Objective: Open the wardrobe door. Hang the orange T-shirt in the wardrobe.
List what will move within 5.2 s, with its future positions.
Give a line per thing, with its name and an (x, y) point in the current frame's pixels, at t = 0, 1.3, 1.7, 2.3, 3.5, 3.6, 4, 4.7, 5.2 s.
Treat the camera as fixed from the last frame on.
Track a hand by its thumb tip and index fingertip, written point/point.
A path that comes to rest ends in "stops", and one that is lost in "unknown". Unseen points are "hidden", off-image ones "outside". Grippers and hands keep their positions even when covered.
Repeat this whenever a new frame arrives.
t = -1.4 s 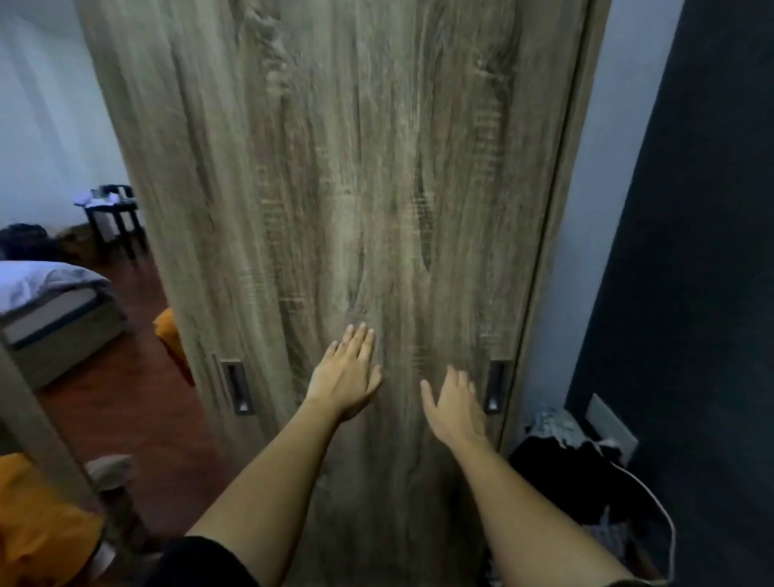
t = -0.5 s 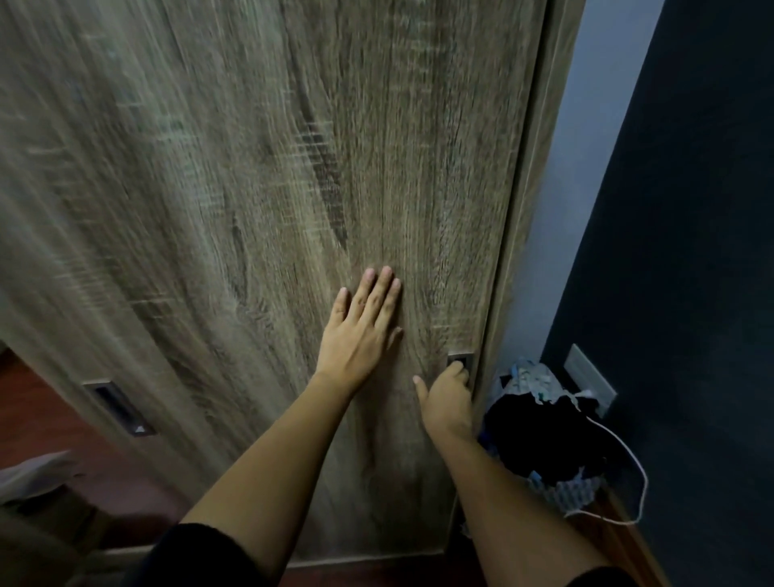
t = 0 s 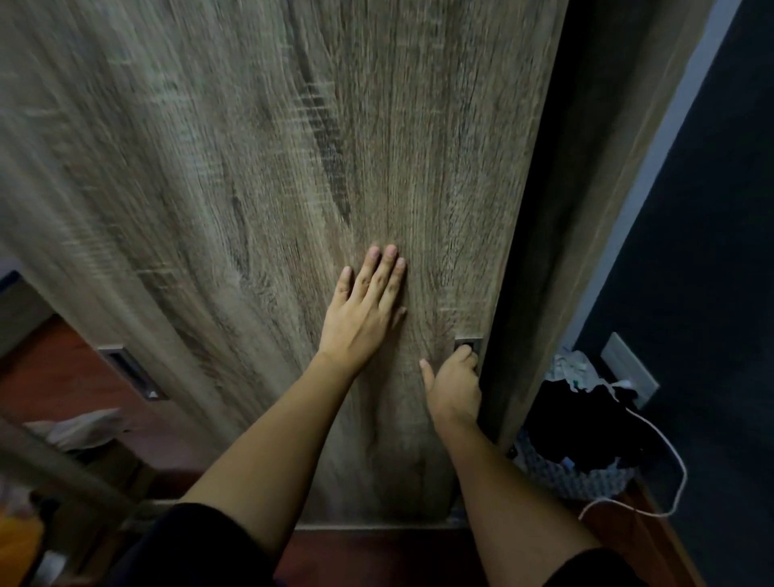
wooden sliding wardrobe door: (272, 194) (16, 236) outside outside outside stops
orange T-shirt: (17, 547) (17, 547) (17, 547) (17, 547) (17, 547) (17, 547) (17, 547) outside outside
left hand: (402, 301)/(397, 254) (119, 311)/(86, 266) (81, 313)/(50, 268) (57, 316)/(26, 271) outside outside outside outside outside
right hand: (426, 358)/(459, 355) (177, 392)/(206, 378) (153, 387)/(183, 367) (128, 392)/(162, 359) (39, 450)/(49, 422) outside outside outside outside

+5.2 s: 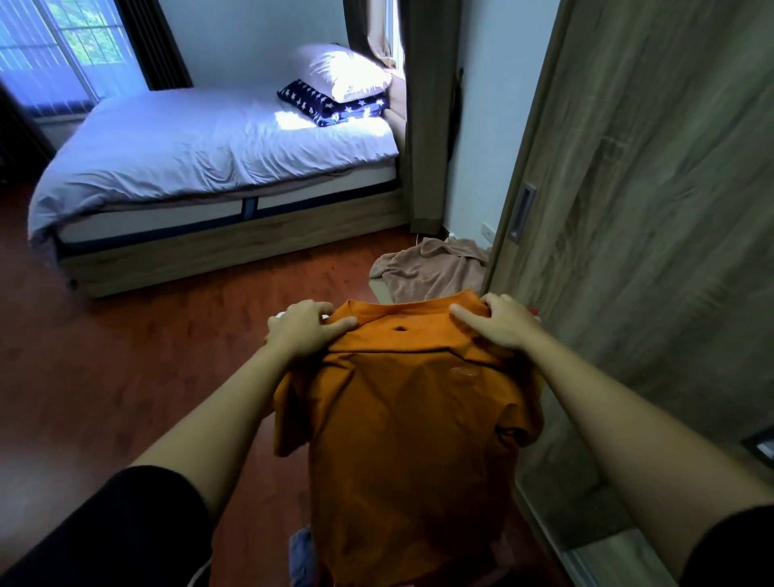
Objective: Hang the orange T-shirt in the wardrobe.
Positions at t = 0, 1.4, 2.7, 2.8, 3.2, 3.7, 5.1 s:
orange T-shirt: (409, 442) outside outside outside outside outside outside
left hand: (353, 320)/(334, 315) outside outside outside unknown

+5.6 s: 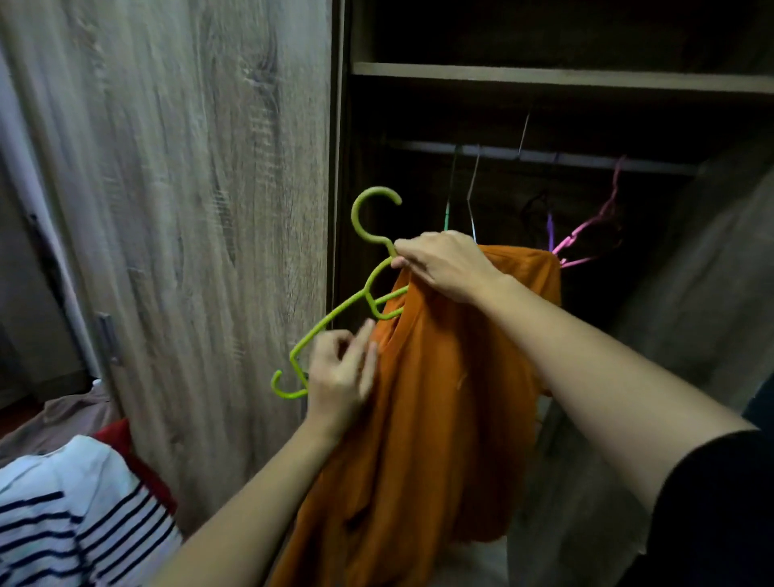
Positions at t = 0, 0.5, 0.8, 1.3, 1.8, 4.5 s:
orange T-shirt: (435, 418) (457, 411) (467, 394) (420, 450) (389, 435) (338, 401)
lime-green plastic hanger: (385, 294) (401, 289) (442, 287) (435, 297) (400, 285) (389, 266)
left hand: (369, 340)/(359, 318) (422, 395)/(409, 389) (356, 394)/(353, 384) (387, 329)/(383, 291) (356, 278)/(341, 283) (349, 294)/(354, 306)
right hand: (390, 260)/(402, 261) (414, 255)/(420, 258) (464, 264)/(467, 263) (455, 275)/(463, 289) (443, 285)/(456, 250) (411, 252)/(407, 225)

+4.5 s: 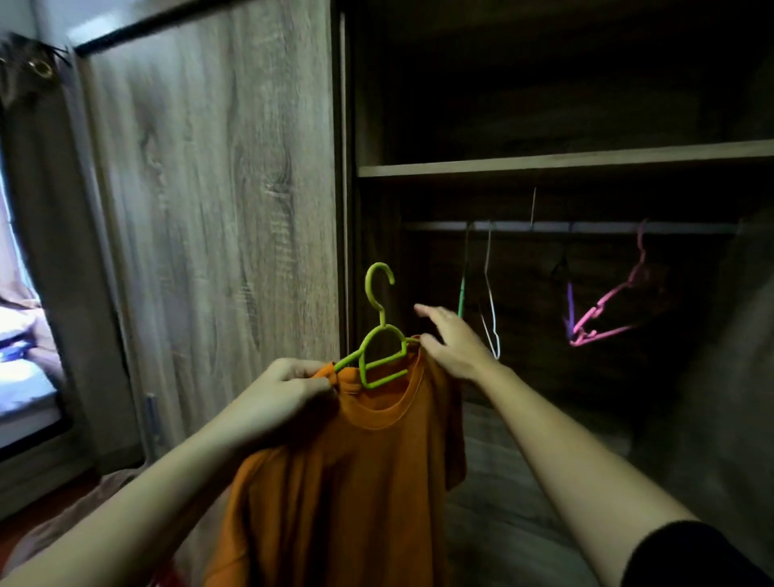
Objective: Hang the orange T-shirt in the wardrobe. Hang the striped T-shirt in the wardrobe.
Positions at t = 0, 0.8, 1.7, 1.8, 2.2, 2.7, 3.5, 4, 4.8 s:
orange T-shirt: (357, 490) (418, 377) (445, 395) (445, 397) (392, 317) stops
lime-green plastic hanger: (383, 355) (418, 238) (428, 254) (428, 253) hidden hidden hidden hidden hidden
green plastic hanger: (462, 294) (476, 284) (481, 292) (482, 291) (495, 307) stops
white wire hanger: (491, 315) (482, 269) (490, 275) (492, 274) (511, 297) stops
left hand: (343, 385)/(348, 397) (421, 264)/(429, 273) (438, 283)/(420, 278) (438, 286)/(411, 273) (338, 344)/(334, 321) outside outside outside outside
right hand: (417, 333)/(414, 305) (493, 309)/(486, 282) (500, 357)/(495, 322) (488, 348)/(494, 316) (413, 346)/(408, 325) (60, 494)/(77, 471) (36, 545)/(52, 523) (27, 515)/(43, 500) (38, 480)/(50, 475)

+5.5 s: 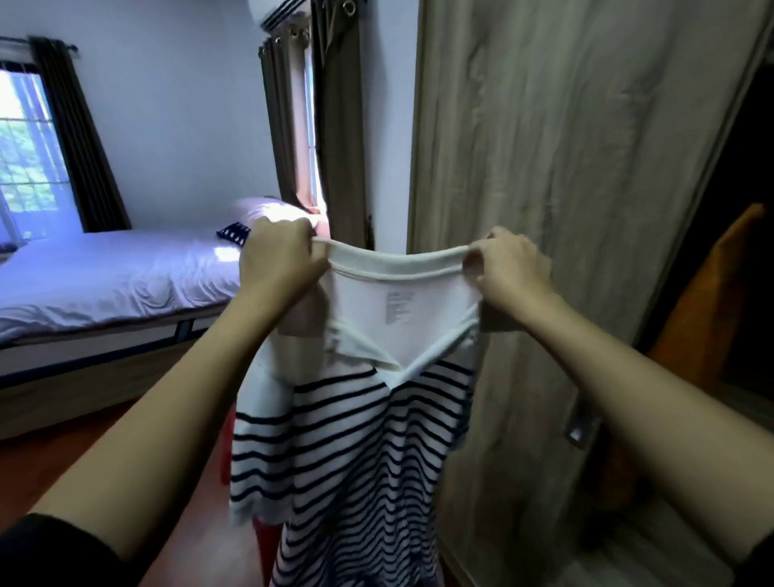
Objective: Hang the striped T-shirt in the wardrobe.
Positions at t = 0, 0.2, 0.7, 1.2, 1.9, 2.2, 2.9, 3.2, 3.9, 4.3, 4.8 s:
striped white T-shirt: (363, 436) (423, 436) (539, 433) (721, 460) outside outside outside outside outside outside outside
green plastic hanger: outside outside outside outside outside outside outside outside (693, 369) outside outside
left hand: (315, 235)/(303, 238) (341, 213)/(332, 219) (484, 228)/(496, 229) (685, 250)/(659, 253) outside outside outside outside (688, 334)/(691, 350) outside outside/(740, 306)
right hand: (483, 263)/(468, 257) (536, 275)/(516, 280) (738, 270)/(704, 265) outside outside outside outside outside outside outside outside

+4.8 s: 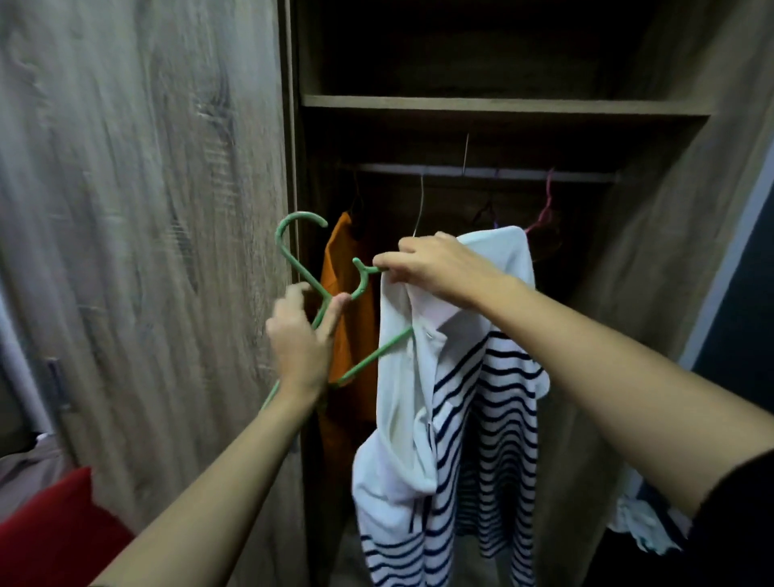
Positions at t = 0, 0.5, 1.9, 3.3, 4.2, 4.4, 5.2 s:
striped white T-shirt: (453, 411) (494, 420) (407, 440) (366, 442) (362, 347) (353, 358) (428, 322)
green plastic hanger: (345, 321) (400, 275) (394, 278) (392, 284) (355, 282) (354, 290) (406, 182)
white wire hanger: (418, 218) (418, 218) (418, 218) (418, 218) (418, 218) (429, 224) (457, 208)
left hand: (340, 290)/(319, 301) (360, 409)/(354, 404) (328, 280)/(317, 280) (348, 304)/(369, 294) (341, 297)/(343, 298) (336, 309)/(344, 308) (420, 215)/(418, 211)
right hand: (388, 274)/(377, 262) (459, 244)/(448, 226) (503, 287)/(498, 265) (449, 274)/(450, 283) (357, 247)/(374, 235) (366, 246)/(380, 241) (451, 252)/(446, 236)

